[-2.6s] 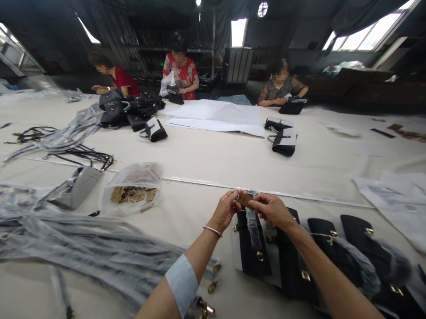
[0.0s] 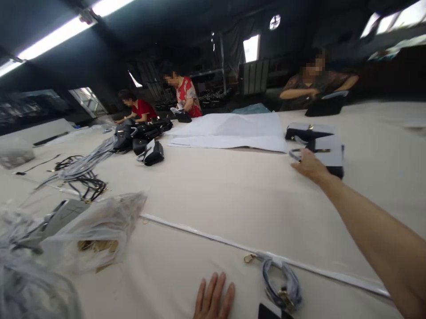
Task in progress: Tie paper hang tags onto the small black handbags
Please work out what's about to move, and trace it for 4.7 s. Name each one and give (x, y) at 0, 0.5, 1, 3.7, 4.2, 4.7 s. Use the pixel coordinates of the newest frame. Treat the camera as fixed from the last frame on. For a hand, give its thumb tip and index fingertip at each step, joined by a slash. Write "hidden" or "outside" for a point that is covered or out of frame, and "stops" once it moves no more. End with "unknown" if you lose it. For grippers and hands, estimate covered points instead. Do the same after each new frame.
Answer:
small black handbag with wrapped handle: (326, 155) hidden hidden outside stops

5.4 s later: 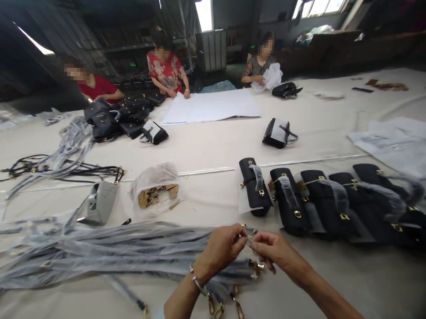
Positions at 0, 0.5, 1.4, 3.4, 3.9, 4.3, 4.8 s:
small black handbag with wrapped handle: (254, 187) (254, 187) (252, 187) hidden hidden (247, 179) (256, 186)
brown paper hang tag with string: (249, 241) (263, 218) (270, 188) hidden hidden (239, 168) (235, 171)
left hand: (242, 238)/(246, 240) (258, 217)/(260, 220) (250, 174)/(253, 179) unknown
right hand: (249, 240)/(254, 248) (283, 207)/(275, 203) (256, 180)/(254, 181) unknown

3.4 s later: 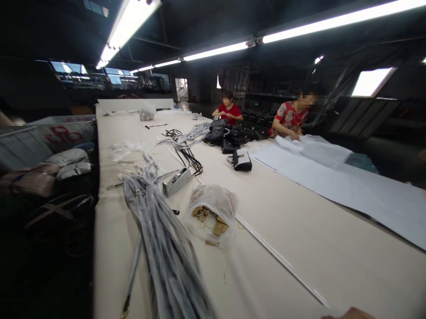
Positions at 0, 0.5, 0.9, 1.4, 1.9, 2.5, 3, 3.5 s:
brown paper hang tag with string: hidden hidden outside (327, 310) outside stops

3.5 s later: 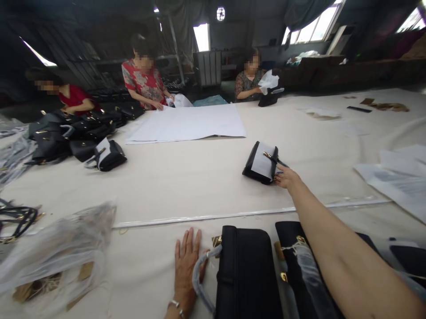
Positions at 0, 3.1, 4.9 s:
small black handbag with wrapped handle: (301, 270) (277, 233) (304, 274)
small black handbag with wrapped handle: (365, 248) (342, 256) (352, 267)
small black handbag with wrapped handle: hidden (392, 260) (388, 252)
small black handbag with wrapped handle: (409, 261) outside hidden
small black handbag with wrapped handle: (245, 275) (246, 239) (258, 259)
left hand: (200, 250)/(200, 232) (246, 256)/(245, 240) outside/(168, 316)

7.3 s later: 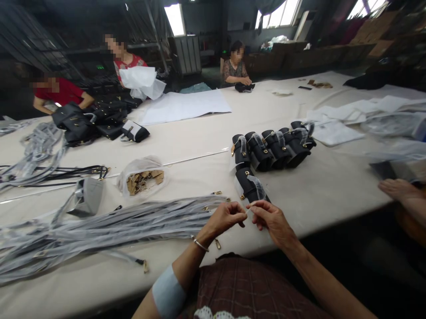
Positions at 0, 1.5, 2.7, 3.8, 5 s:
brown paper hang tag with string: (246, 210) (276, 197) (270, 191) (257, 180) (241, 175)
left hand: (248, 215)/(244, 216) (255, 198)/(257, 192) (244, 180)/(245, 182) (239, 174)/(234, 177) (237, 174)/(234, 163)
right hand: (251, 206)/(252, 208) (270, 198)/(263, 196) (261, 182)/(258, 184) (259, 179)/(256, 177) (247, 166)/(245, 171)

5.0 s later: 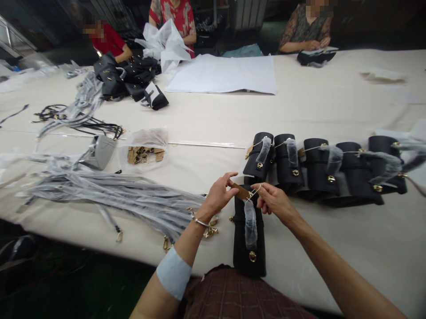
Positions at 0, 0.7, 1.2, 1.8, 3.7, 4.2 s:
small black handbag with wrapped handle: (250, 236) (245, 234) (248, 227) (356, 286) (407, 246) (407, 246)
brown paper hang tag with string: (242, 192) (254, 175) (226, 186) (364, 204) stops
left hand: (236, 191)/(238, 175) (256, 170)/(256, 156) (226, 180)/(223, 174) (225, 192)/(226, 185) unknown
right hand: (252, 188)/(251, 190) (242, 239)/(239, 236) (249, 232)/(248, 239) (398, 306)/(383, 313) (336, 270)/(346, 260) (340, 271)/(348, 262)

